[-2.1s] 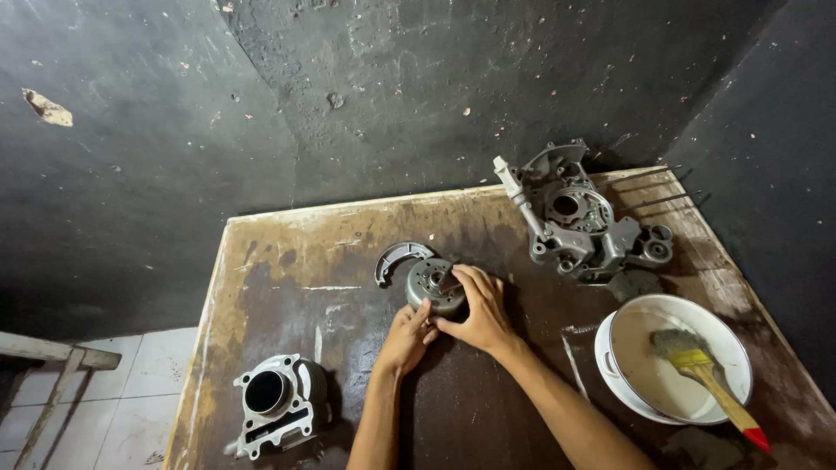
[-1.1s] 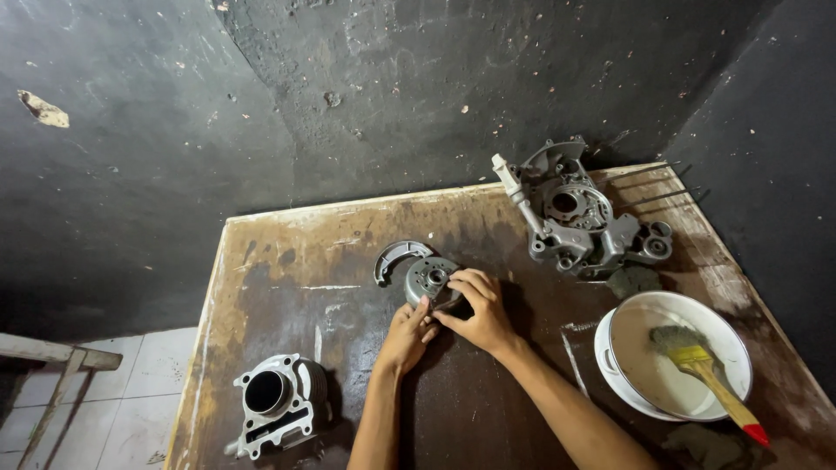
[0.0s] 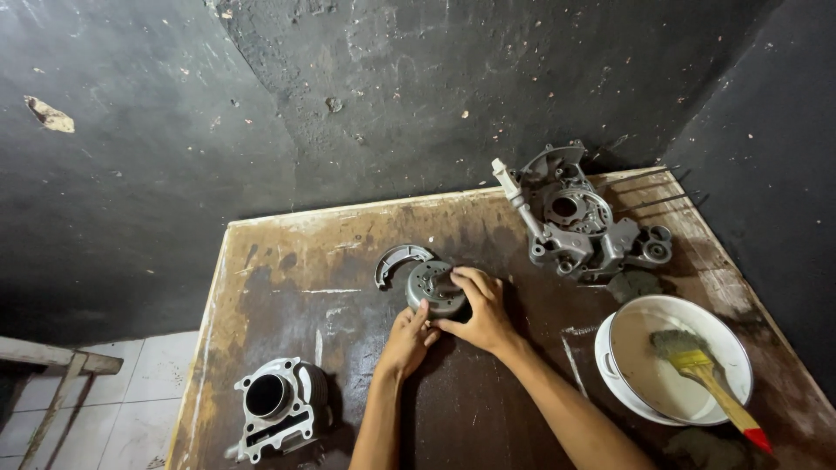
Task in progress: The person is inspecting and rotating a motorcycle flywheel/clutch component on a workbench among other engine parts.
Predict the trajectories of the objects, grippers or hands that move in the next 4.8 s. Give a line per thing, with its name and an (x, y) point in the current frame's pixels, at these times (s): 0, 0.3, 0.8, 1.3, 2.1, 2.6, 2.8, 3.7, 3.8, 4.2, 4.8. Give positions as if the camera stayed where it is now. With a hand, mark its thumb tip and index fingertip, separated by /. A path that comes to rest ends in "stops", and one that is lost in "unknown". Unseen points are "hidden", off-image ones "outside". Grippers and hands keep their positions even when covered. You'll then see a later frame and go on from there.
small dark piece of sandpaper: (445, 279) (449, 290) (445, 280) (443, 282) (448, 290) (451, 290) (444, 298) (454, 298) (453, 297) stops
left hand: (423, 300)/(429, 316) (419, 299)/(429, 317) (416, 295)/(431, 308) stops

